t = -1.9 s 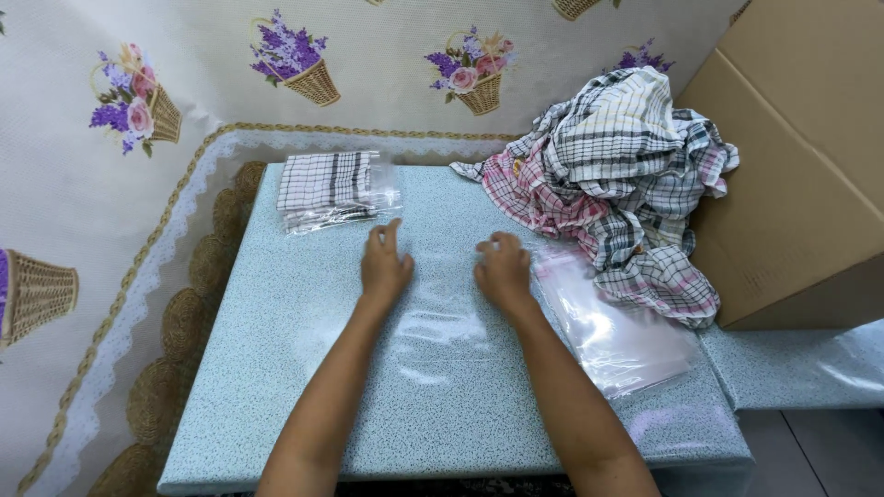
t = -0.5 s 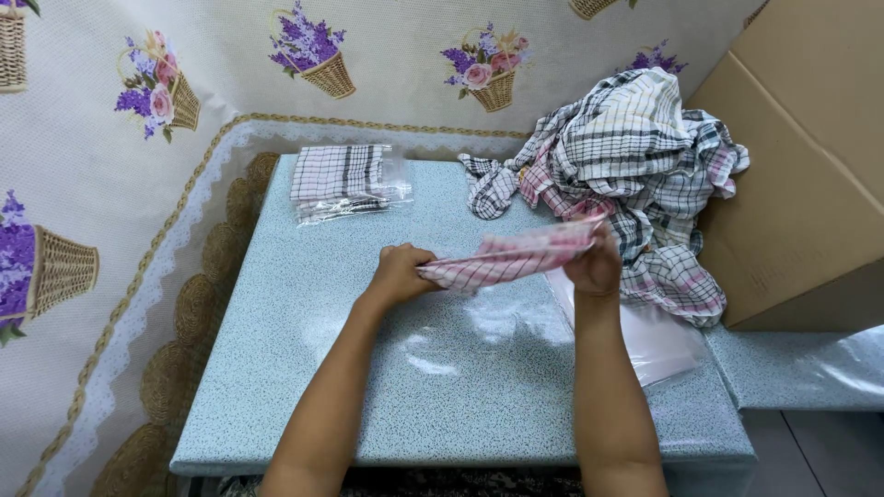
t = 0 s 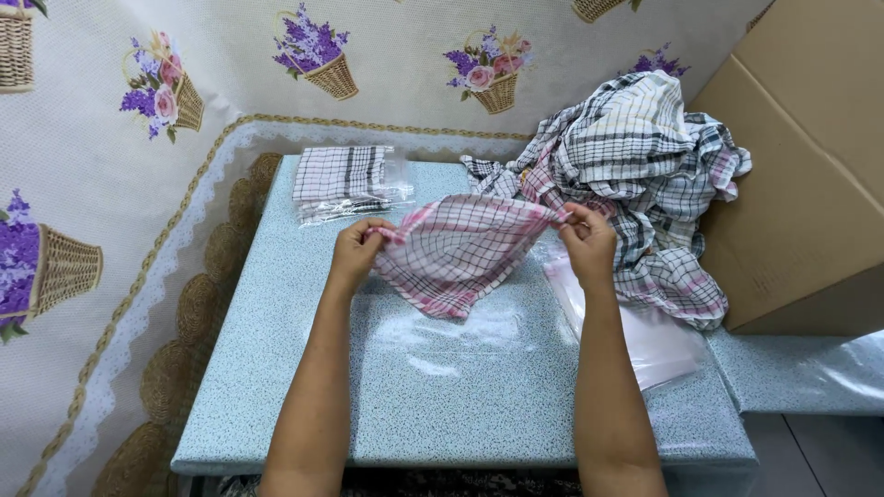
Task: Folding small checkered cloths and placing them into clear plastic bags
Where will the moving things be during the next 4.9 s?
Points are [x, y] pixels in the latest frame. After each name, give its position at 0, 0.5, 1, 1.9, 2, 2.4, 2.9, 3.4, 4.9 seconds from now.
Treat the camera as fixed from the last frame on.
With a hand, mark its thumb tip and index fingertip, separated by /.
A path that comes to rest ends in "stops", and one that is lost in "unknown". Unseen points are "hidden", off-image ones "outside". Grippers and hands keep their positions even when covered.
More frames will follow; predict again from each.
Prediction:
pink and white checkered cloth: [463, 248] [456, 283] [453, 270] [462, 233] [462, 233] [463, 232] [463, 223] [464, 223] [445, 291]
left hand: [385, 238]/[393, 231] [446, 256]/[449, 255] [390, 264]/[404, 257] [367, 233]/[368, 227] [364, 235]/[364, 220] [360, 235]/[359, 215] [362, 226]/[361, 226] [359, 224]/[358, 225] [473, 269]/[473, 263]
right hand: [560, 230]/[565, 206] [459, 281]/[474, 226] [533, 223]/[530, 230] [562, 223]/[556, 224] [564, 224]/[559, 225] [569, 223]/[566, 223] [572, 231]/[570, 228] [576, 226]/[578, 228] [466, 252]/[460, 247]

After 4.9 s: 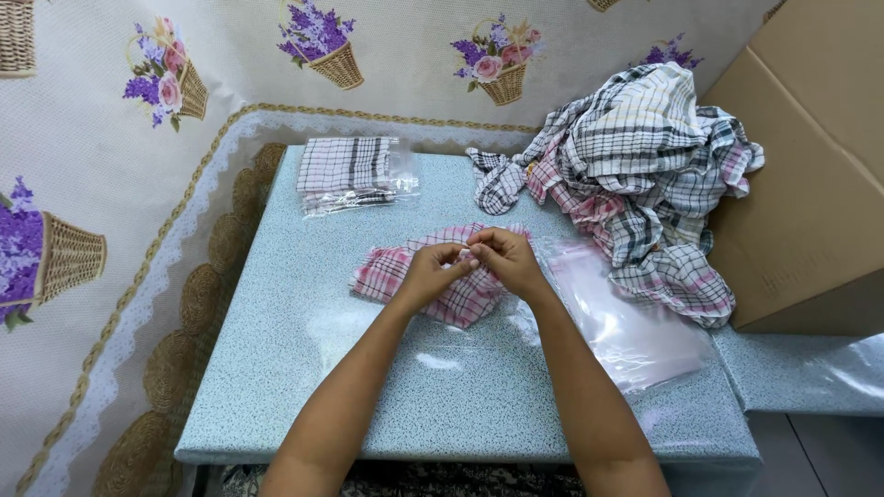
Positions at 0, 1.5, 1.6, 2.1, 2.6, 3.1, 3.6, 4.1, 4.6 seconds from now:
pink and white checkered cloth: [449, 286] [463, 284] [463, 291] [465, 300] [465, 303] [473, 303] [474, 300] [472, 278] [481, 268]
left hand: [477, 264]/[478, 258] [425, 226]/[422, 226] [448, 238]/[445, 232] [457, 244]/[458, 235] [463, 249]/[467, 242] [471, 257]/[459, 248] [478, 285]/[477, 280] [453, 274]/[457, 279] [443, 278]/[447, 275]
right hand: [471, 247]/[464, 241] [512, 225]/[521, 210] [481, 239]/[488, 218] [464, 249]/[462, 238] [468, 247]/[472, 244] [472, 240]/[474, 230] [514, 217]/[520, 214] [534, 213]/[540, 208] [554, 208]/[560, 205]

